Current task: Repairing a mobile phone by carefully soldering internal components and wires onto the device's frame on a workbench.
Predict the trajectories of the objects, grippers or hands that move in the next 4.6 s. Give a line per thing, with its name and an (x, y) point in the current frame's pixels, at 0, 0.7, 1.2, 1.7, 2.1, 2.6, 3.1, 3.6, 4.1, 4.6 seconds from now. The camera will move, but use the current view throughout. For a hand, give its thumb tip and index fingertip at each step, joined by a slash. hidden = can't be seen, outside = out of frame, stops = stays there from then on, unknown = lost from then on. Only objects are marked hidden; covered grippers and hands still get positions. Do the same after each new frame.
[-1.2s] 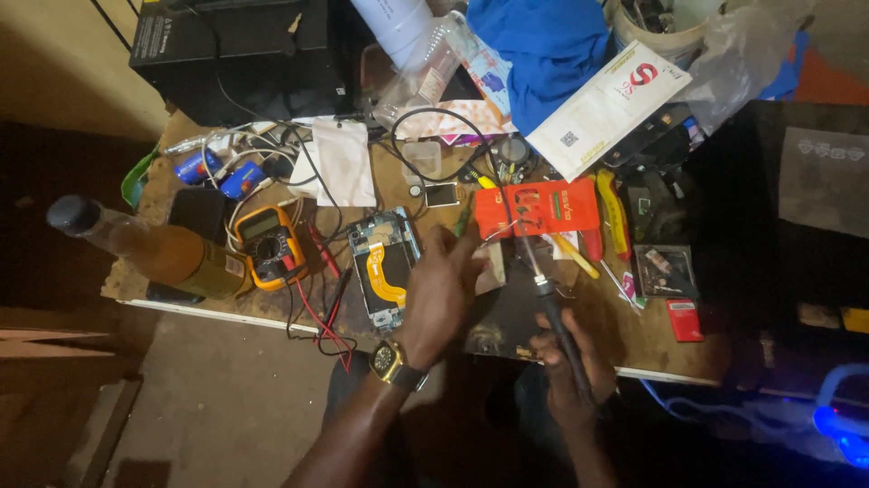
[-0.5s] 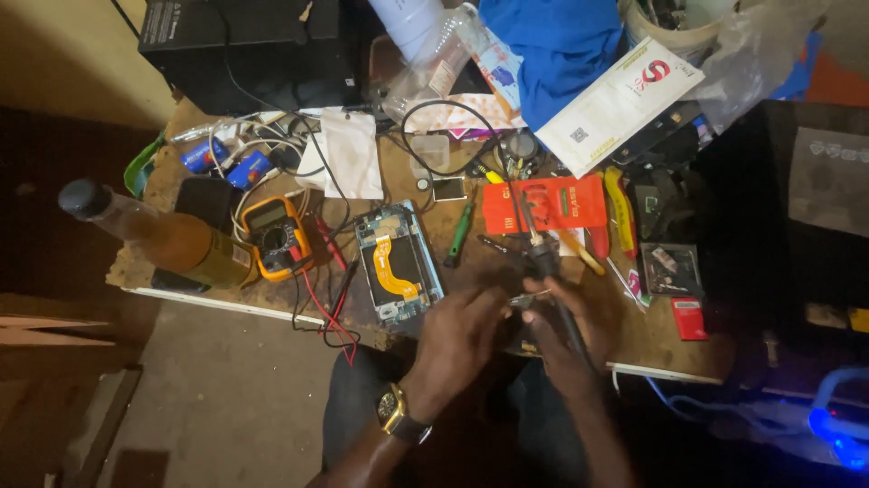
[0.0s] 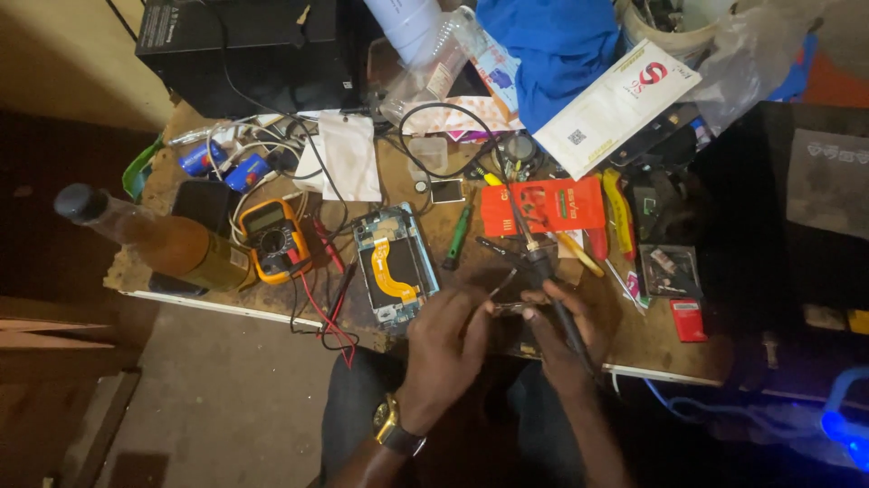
black-handled soldering iron: (545, 272) (544, 271) (543, 273) (543, 271) (545, 272) (542, 272) (544, 272) (582, 305) (596, 392) (590, 389)
bent piece of solder wire: (497, 289) (437, 361) (415, 326) (390, 350) (463, 334) (441, 350) (478, 360) stops
left hand: (486, 307)/(489, 310) (447, 348)/(451, 326) (421, 330)/(426, 319) (424, 325)/(423, 318) (479, 332)/(482, 330) (471, 326)/(482, 319) (506, 327)/(515, 321) stops
right hand: (527, 313)/(545, 289) (526, 312)/(546, 283) (526, 313)/(545, 285) (525, 312)/(544, 283) (529, 311)/(548, 282) (526, 311)/(546, 284) (530, 313)/(548, 285) (573, 345)/(592, 311) (621, 428)/(626, 403) (609, 421)/(615, 401)

